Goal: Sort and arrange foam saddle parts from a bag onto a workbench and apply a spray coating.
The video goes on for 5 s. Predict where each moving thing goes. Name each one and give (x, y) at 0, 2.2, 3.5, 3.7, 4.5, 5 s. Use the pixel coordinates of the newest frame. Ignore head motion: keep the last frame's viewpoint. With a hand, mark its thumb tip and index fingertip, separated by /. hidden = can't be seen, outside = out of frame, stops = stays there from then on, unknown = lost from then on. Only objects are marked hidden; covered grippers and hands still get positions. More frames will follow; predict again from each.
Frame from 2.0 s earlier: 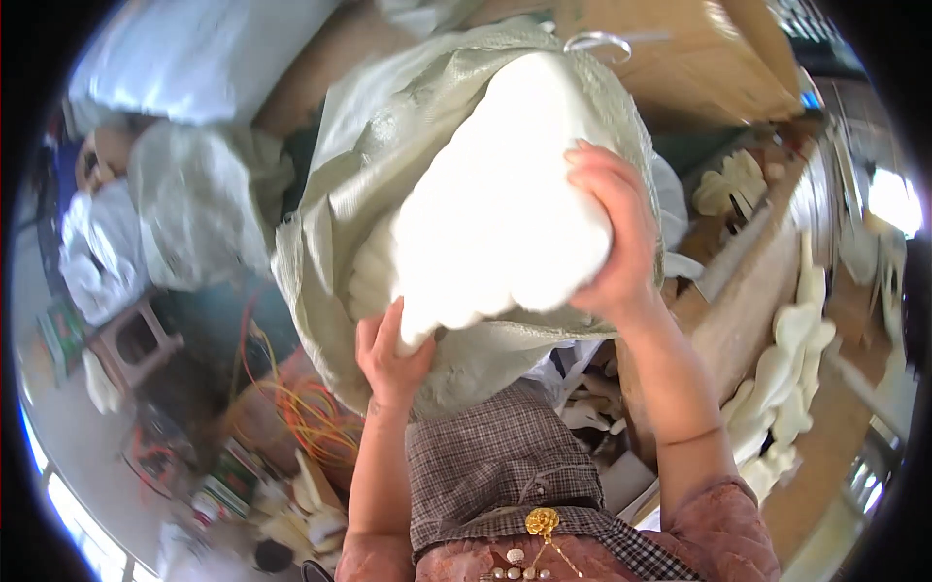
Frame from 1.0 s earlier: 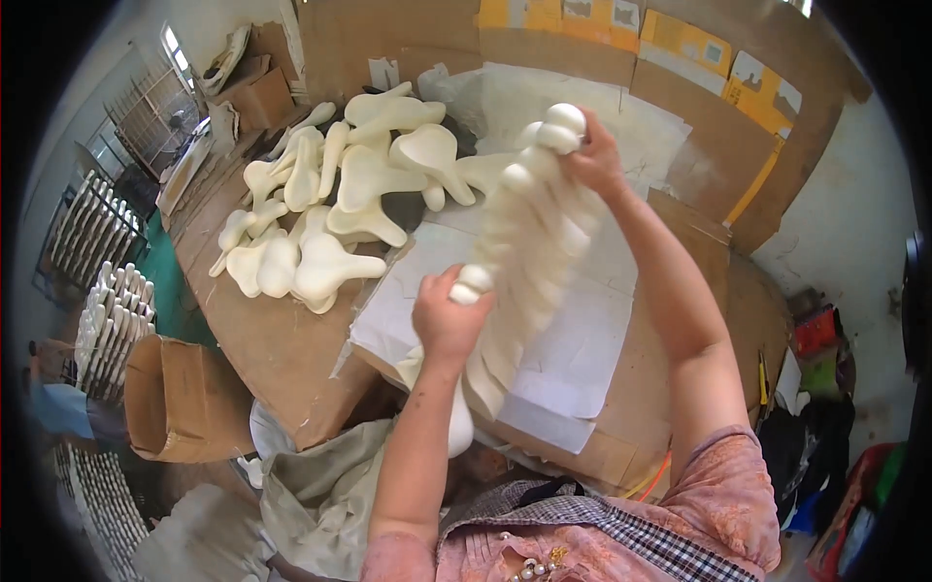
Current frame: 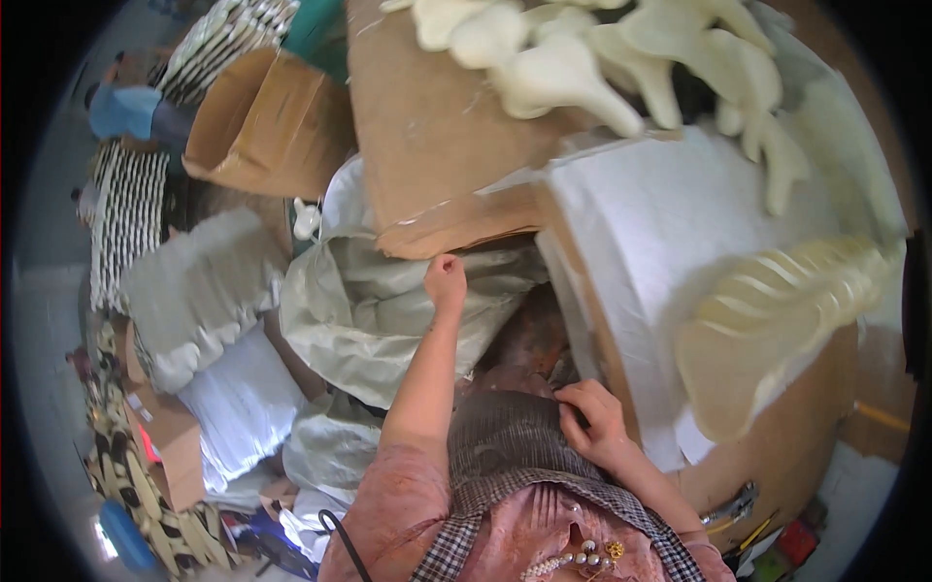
short stack of foam saddles: hidden hidden (328, 361) (322, 379) (302, 372) (771, 472)
gray-green woven sack: (371, 313) (317, 371) (327, 375) stops
left hand: (459, 258)/(456, 259) (290, 381)/(293, 364) (319, 365)/(311, 366) (321, 393)/(312, 393) (286, 376)/(270, 307) (755, 540)/(816, 372)
right hand: (566, 405)/(564, 393) (296, 360)/(291, 353) (318, 353)/(309, 343) (325, 375)/(315, 363) (316, 385)/(291, 274) (717, 522)/(843, 389)

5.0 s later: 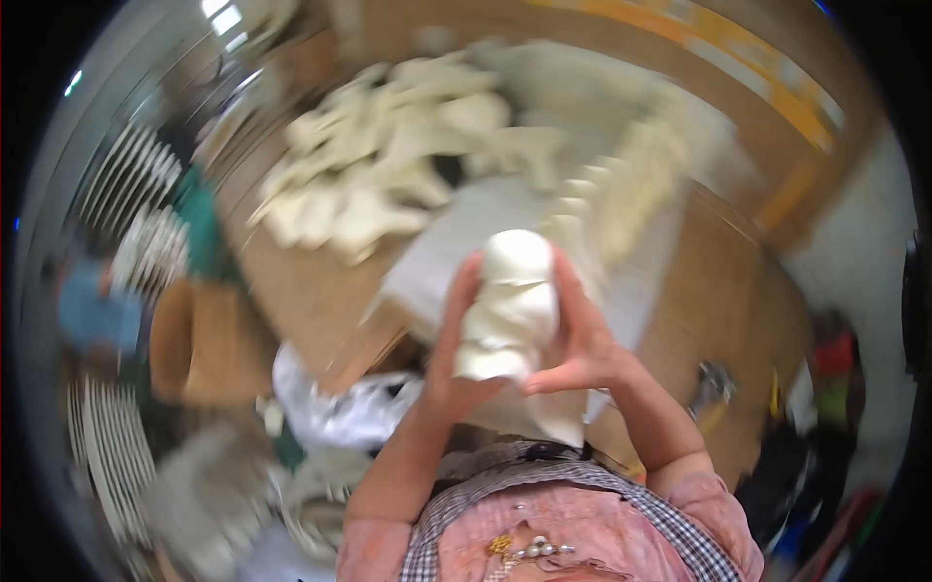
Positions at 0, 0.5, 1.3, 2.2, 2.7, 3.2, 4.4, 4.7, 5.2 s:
short stack of foam saddles: (513, 327) (735, 250) hidden hidden hidden hidden hidden hidden hidden
gray-green woven sack: (323, 502) (323, 502) (323, 502) (327, 517) (365, 489) (396, 476) (382, 510) (381, 515) (382, 490)
left hand: (524, 365)/(490, 263) (739, 246)/(720, 200) (362, 438)/(354, 429) (372, 522)/(371, 520) (396, 507)/(397, 506) (422, 460)/(424, 457) (390, 530)/(390, 543) (387, 530)/(390, 534) (389, 542)/(399, 556)
right hand: (531, 386)/(556, 248) (759, 226)/(767, 208) unknown

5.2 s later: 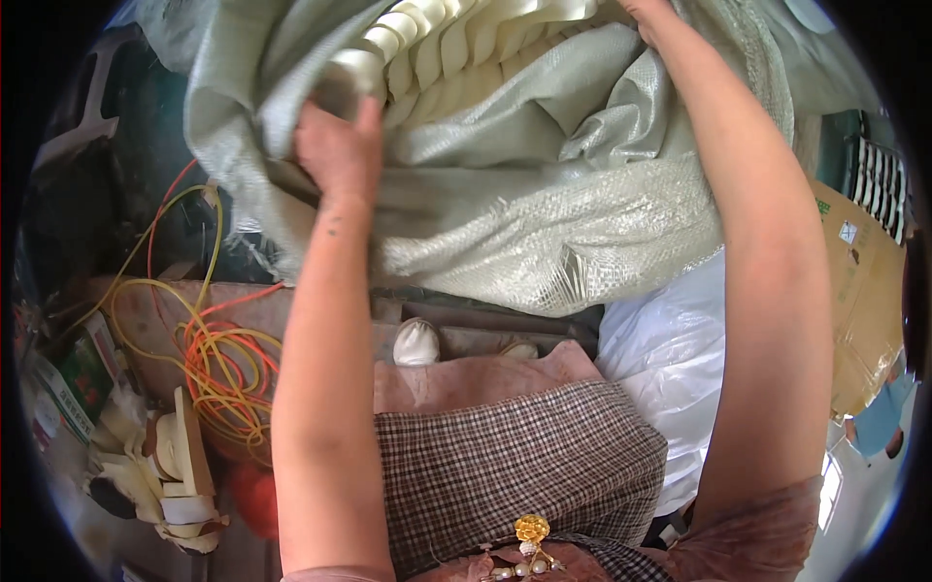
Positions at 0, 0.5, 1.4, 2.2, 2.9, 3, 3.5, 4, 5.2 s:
long stack of foam saddles: (459, 41) (490, 18) hidden hidden outside outside outside stops
cream foam saddle: hidden hidden hidden hidden hidden hidden hidden (353, 397) outside
left hand: (381, 97)/(319, 85) (426, 53)/outside unknown
right hand: outside (569, 13)/outside unknown

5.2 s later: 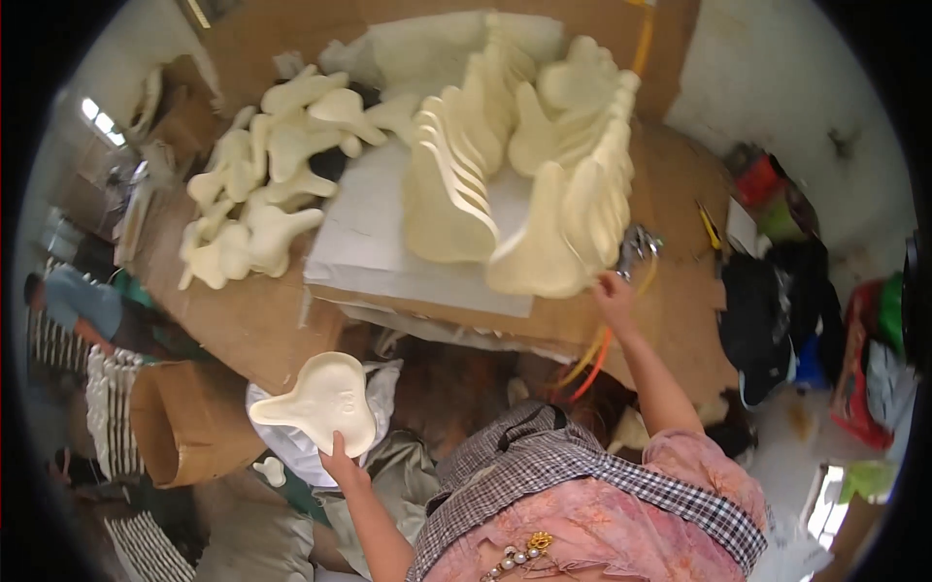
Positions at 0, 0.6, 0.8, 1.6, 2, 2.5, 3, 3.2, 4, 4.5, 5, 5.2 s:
metal spray gun: (635, 250) hidden hidden (426, 346) (453, 302) (504, 300) (417, 303) (419, 312) (529, 405) (499, 415) (508, 450) (543, 485)
cream foam saddle: (323, 403) (346, 327) (355, 311) (310, 369) (334, 321) (383, 251) (335, 293) (340, 297) (446, 236) (418, 226) hidden hidden
left hand: (346, 429)/(331, 420) (359, 361)/(344, 356) (364, 344)/(350, 337) (314, 399)/(300, 388) (330, 353)/(314, 334) (364, 284)/(357, 258) (325, 326)/(314, 301) (324, 331)/(313, 308) (418, 254)/(421, 233) (381, 230)/(384, 215) (471, 245)/(465, 219) (465, 236)/(462, 229)
right hand: (599, 288)/(600, 281) (620, 245)/(633, 228) (619, 157)/(634, 147) (470, 376)/(432, 323) (467, 331)/(458, 300) (496, 320)/(494, 296) (426, 326)/(419, 311) (424, 335)/(416, 314) (494, 434)/(519, 383) (455, 438)/(493, 390) (457, 463)/(508, 430) (502, 493)/(551, 464)

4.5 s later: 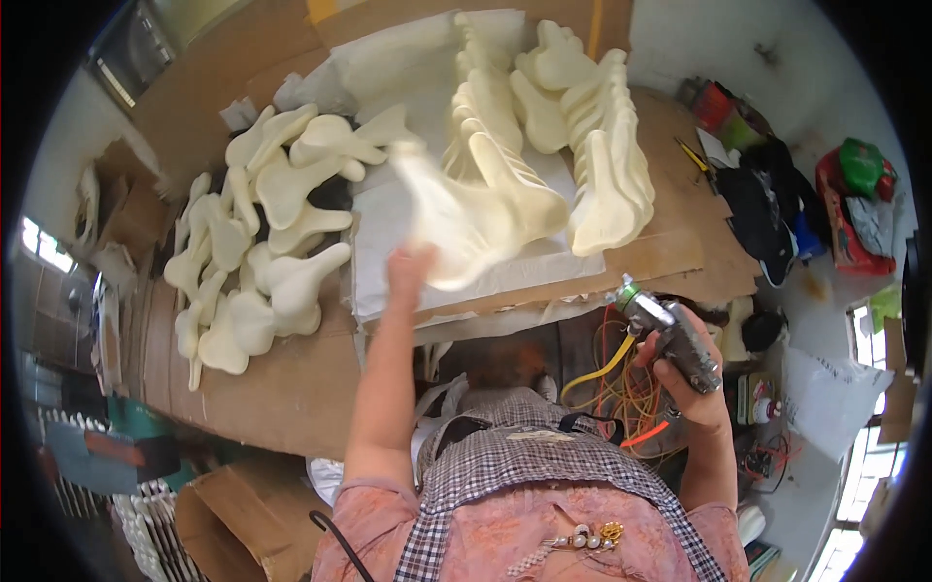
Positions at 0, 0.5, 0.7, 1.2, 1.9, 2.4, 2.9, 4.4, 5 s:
metal spray gun: (670, 332) (686, 354) (709, 374) (732, 334) (674, 289) (664, 276) (623, 266) (599, 154) (445, 221)
cream foam saddle: (524, 196) (514, 203) (508, 205) (585, 211) (240, 155) hidden hidden hidden hidden
cream foam saddle: hidden hidden hidden (501, 180) (501, 180) (327, 106) hidden hidden hidden
cream foam saddle: hidden hidden hidden hidden hidden (497, 174) (446, 103) hidden hidden
left hand: (419, 243)/(411, 228) (497, 231)/(478, 210) (485, 226)/(475, 222) (538, 219)/(534, 212) (429, 204)/(416, 198) (391, 159)/(390, 153) (414, 141)/(423, 138) (453, 159)/(449, 156) (293, 275)/(293, 277)
right hand: (657, 368)/(669, 308) (672, 386)/(692, 334) (698, 395)/(711, 354) (728, 357)/(734, 320) (675, 320)/(676, 275) (661, 299)/(660, 258) (615, 285)/(622, 249) (581, 170)/(593, 154) (452, 228)/(450, 227)

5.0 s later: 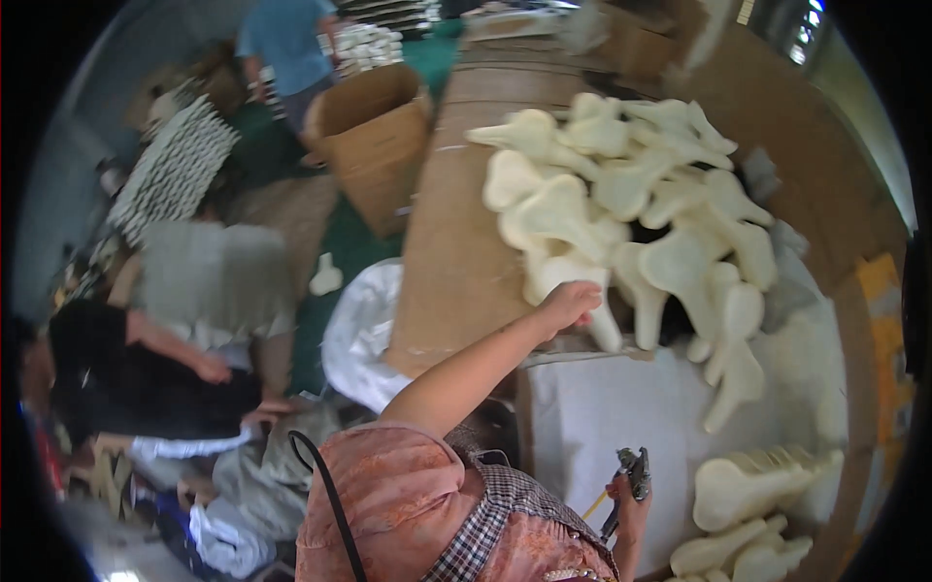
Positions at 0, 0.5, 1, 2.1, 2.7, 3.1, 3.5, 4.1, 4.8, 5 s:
metal spray gun: (635, 471) (613, 433) (615, 410) hidden hidden hidden (611, 403) (602, 453) outside outside
left hand: (600, 303)/(599, 295) (232, 419)/(219, 420) (232, 423)/(225, 416) (277, 448)/(276, 441) (263, 427)/(258, 415) (228, 417)/(219, 400) (260, 426)/(258, 413) (305, 378)/(307, 365) (664, 398)/(667, 388) (704, 441)/(713, 428)
right hand: (625, 480)/(628, 474) (599, 443)/(614, 424) (616, 425)/(625, 405) (598, 407)/(609, 396) (598, 411)/(610, 401) (598, 413)/(609, 403) (611, 416)/(622, 399) (586, 459)/(606, 443) outside outside

